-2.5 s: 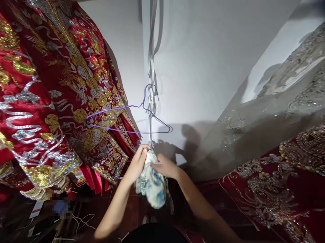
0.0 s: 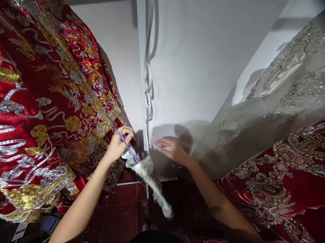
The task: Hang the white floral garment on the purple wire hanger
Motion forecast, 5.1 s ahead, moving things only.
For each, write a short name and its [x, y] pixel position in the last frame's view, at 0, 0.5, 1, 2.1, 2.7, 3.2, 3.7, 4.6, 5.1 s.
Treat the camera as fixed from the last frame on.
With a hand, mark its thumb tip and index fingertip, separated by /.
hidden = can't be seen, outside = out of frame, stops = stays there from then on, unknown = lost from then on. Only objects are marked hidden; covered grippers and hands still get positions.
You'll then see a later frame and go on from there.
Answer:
white floral garment: [147, 174] [117, 200] [155, 159] [144, 157] [156, 147] [160, 155] [146, 145] [167, 183] [156, 176]
purple wire hanger: [127, 145] [130, 165] [149, 122] [156, 122] stops
left hand: [134, 134]/[134, 138] [151, 151]/[156, 149] [127, 158]/[129, 154] [127, 166]/[126, 164] [156, 167]/[157, 170] [155, 139]/[155, 132] [99, 134]/[103, 138] [161, 172]/[163, 164] [132, 177]/[136, 180]
right hand: [160, 149]/[155, 142] [176, 157]/[181, 161] [188, 125]/[184, 129] [149, 163]/[151, 170] [159, 146]/[158, 149] [159, 131]/[158, 137] [157, 152]/[161, 158] [163, 165]/[162, 163] [165, 139]/[166, 141]

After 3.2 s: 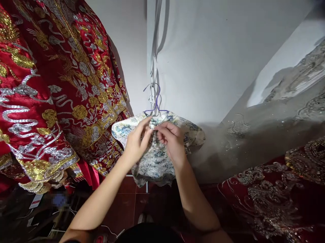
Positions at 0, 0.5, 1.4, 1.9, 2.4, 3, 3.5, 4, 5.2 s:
white floral garment: [157, 148] [146, 139] [163, 177] [154, 170] [146, 157] [174, 152] [160, 154] [152, 177] [159, 156]
purple wire hanger: [156, 112] [156, 112] [156, 112] [156, 112] [156, 112] [156, 112] [153, 111] [142, 135] [154, 119]
left hand: [153, 133]/[155, 126] [102, 124]/[106, 128] [158, 166]/[162, 159] [130, 168]/[134, 171] [132, 128]/[139, 124] [131, 120]/[129, 118] [131, 121]/[130, 119] [146, 133]/[155, 132] [155, 164]/[156, 162]
right hand: [159, 125]/[158, 131] [156, 147]/[160, 153] [160, 160]/[160, 157] [166, 135]/[167, 138] [164, 142]/[163, 136] unknown

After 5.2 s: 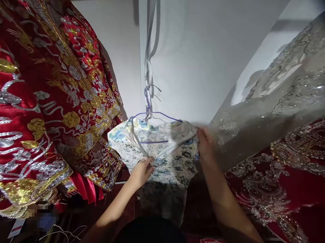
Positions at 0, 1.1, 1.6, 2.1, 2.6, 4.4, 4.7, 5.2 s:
white floral garment: [158, 159] [150, 153] [153, 154] [157, 147] [163, 147] [155, 172] [166, 184] [158, 166]
left hand: [155, 167]/[155, 164] [152, 119]/[138, 115] [151, 131]/[140, 127] [153, 132]/[144, 129] [153, 135]/[144, 124] [172, 183]/[169, 167] [156, 166]/[157, 157] [131, 167]/[133, 167]
right hand: [200, 128]/[197, 133] [150, 164]/[153, 166] [153, 124]/[153, 129] [154, 125]/[153, 126] [222, 133]/[220, 134] [163, 158]/[160, 163] [158, 171]/[154, 160] [174, 142]/[171, 131]

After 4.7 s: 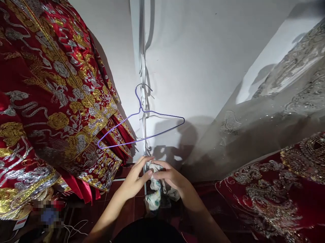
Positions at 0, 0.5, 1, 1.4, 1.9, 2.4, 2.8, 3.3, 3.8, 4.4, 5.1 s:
white floral garment: [160, 190] [152, 170] [139, 165] [139, 167] [156, 156] [145, 161] [147, 157] [119, 206] [157, 159] [143, 158] [137, 150]
purple wire hanger: [142, 124] [142, 124] [142, 124] [142, 124] [142, 124] [136, 118] [120, 115] [106, 152] [172, 116] [148, 121] [148, 121]
left hand: [151, 171]/[152, 160] [125, 169]/[128, 169] [100, 153]/[109, 148] [118, 130]/[126, 123] [112, 128]/[117, 129] [99, 129]/[107, 131] [109, 141]/[109, 140] [121, 126]/[136, 133] [116, 134]/[128, 139] [119, 171]/[119, 165] [138, 174]/[132, 168]
right hand: [152, 176]/[149, 164] [170, 146]/[167, 133] [163, 140]/[163, 141] [166, 147]/[162, 140] [200, 119]/[198, 112] [202, 125]/[183, 126] [214, 109]/[189, 105] [159, 145]/[157, 129] [202, 128]/[200, 131] unknown

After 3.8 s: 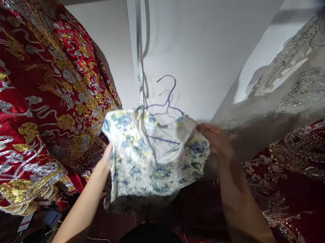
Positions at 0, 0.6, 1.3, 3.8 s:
white floral garment: [155, 157] [143, 157] [137, 149] [146, 191]
purple wire hanger: [167, 116] [146, 121] stops
left hand: [117, 134]/[129, 139] [120, 170]/[120, 164] [138, 172]/[132, 166] [141, 163]/[146, 162]

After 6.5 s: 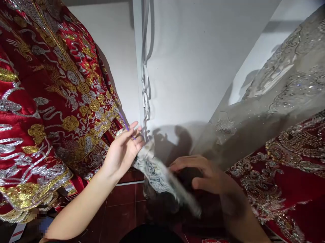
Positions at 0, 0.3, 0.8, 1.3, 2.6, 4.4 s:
white floral garment: [158, 175] [130, 196] [145, 151] [155, 156] [151, 150] [146, 169]
purple wire hanger: [128, 130] [128, 159] [140, 111] [148, 122] stops
left hand: [134, 129]/[143, 124] [134, 161]/[142, 154] [120, 146]/[120, 141] [152, 164]/[151, 158] [153, 128]/[137, 126] [112, 150]/[109, 148]

